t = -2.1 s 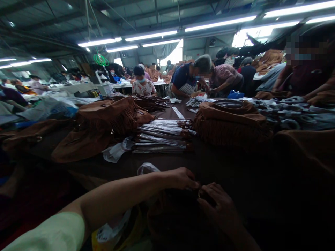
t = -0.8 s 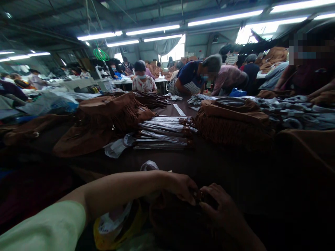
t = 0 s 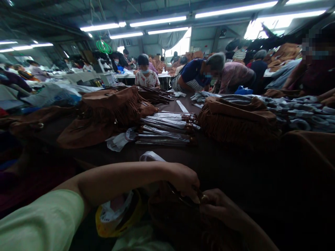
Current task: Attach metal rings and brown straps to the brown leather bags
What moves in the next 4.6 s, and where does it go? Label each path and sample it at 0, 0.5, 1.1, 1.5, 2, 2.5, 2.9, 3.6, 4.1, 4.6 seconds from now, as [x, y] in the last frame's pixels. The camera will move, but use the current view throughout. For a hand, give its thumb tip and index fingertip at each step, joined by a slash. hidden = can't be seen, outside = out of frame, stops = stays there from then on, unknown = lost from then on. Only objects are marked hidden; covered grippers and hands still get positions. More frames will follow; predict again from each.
brown fringed leather bag: [181, 223] [181, 224] [187, 231] [190, 232] [180, 224] [183, 234] [179, 228] [185, 230] [175, 226] [186, 237]
brown strap in white wrapping: [152, 157] [157, 163] [149, 173] [154, 172] [150, 153] [146, 165] [155, 164] [158, 165] [154, 153] [158, 168]
gold metal ring: [202, 198] [206, 205] [200, 202] [195, 200] [190, 198] [192, 204] [195, 199] [200, 194] [192, 210] hidden
left hand: [196, 201]/[189, 197] [204, 216]/[196, 215] [193, 200]/[189, 203] [203, 205]/[193, 199] [189, 201]/[182, 194] [191, 197]/[186, 198] [194, 201]/[187, 207] [201, 198]/[196, 202] [192, 205]/[187, 201] [196, 201]/[193, 203]
right hand: [199, 207]/[209, 214] [204, 214]/[206, 219] [202, 193]/[206, 205] [206, 190]/[207, 205] [191, 207]/[195, 215] [191, 195]/[194, 209] [197, 197]/[198, 207] [202, 196]/[203, 205] [194, 212]/[196, 226] [193, 198]/[197, 210]

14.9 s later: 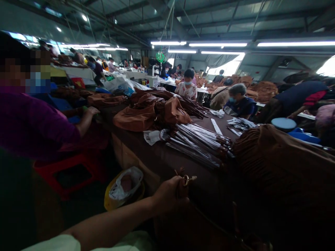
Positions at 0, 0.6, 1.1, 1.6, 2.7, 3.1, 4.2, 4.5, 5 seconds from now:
brown fringed leather bag: hidden [182, 222] [193, 233] [184, 248] [186, 244] stops
gold metal ring: hidden [199, 195] [209, 210] hidden [205, 210] [205, 211] [205, 213] stops

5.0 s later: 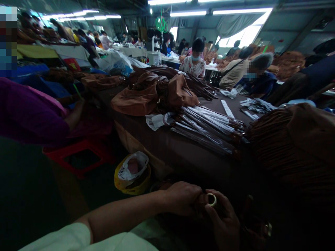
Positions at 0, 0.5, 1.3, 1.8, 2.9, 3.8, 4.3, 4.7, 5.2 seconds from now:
brown fringed leather bag: [194, 230] [191, 228] [199, 210] [200, 188] [182, 187] [196, 205] [196, 209] [196, 211] [196, 213]
gold metal ring: [211, 199] [212, 199] [211, 197] [210, 181] [209, 178] [208, 179] [212, 183] [214, 189] [216, 190]
brown strap in white wrapping: hidden hidden hidden hidden [208, 145] [226, 173] [222, 183] [232, 194] [223, 197]
left hand: [200, 218]/[200, 203] [208, 213]/[214, 193] [208, 208]/[206, 190] [206, 189]/[203, 172] [183, 124]/[187, 131] [210, 189]/[204, 173] [212, 192]/[204, 178] [212, 199]/[207, 181] [209, 196]/[204, 181]
right hand: [207, 203]/[210, 194] [212, 205]/[213, 198] [211, 186]/[209, 192] [211, 136]/[212, 136] [232, 159]/[230, 159] [216, 163]/[221, 172] [210, 171]/[220, 181] [205, 172]/[212, 182] [205, 183]/[214, 192]

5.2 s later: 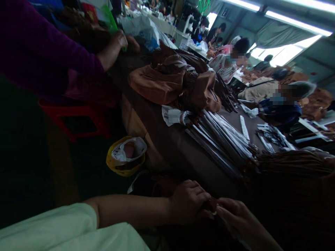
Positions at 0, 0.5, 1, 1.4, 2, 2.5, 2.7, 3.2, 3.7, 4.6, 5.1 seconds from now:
brown fringed leather bag: [196, 236] [196, 233] [196, 235] [195, 237] [195, 241] [195, 236] [194, 242] [187, 243] [190, 241] [189, 236] [185, 235]
gold metal ring: [214, 210] [214, 206] [214, 209] [214, 213] [212, 219] [208, 209] [211, 220] [210, 215] [209, 210] [211, 208] [209, 203]
brown strap in white wrapping: [233, 231] [233, 230] [244, 233] [250, 235] [254, 241] [245, 247] [240, 242] outside [244, 246] [232, 242] [237, 248]
left hand: [216, 223]/[210, 201] [216, 222]/[211, 199] [214, 226]/[210, 202] [213, 230]/[209, 205] [209, 233]/[207, 210] [208, 224]/[207, 205] [211, 240]/[208, 212] [202, 222]/[197, 217] [210, 238]/[205, 212] [210, 222]/[211, 202] [209, 215]/[203, 202]
right hand: [215, 207]/[218, 217] [219, 202]/[217, 211] [216, 197]/[224, 210] [215, 199]/[229, 211] [215, 211]/[232, 220] [215, 209]/[224, 224] [218, 216]/[227, 227] [218, 219]/[210, 220] [218, 219]/[217, 232] [213, 211]/[213, 220] [210, 206]/[213, 221]

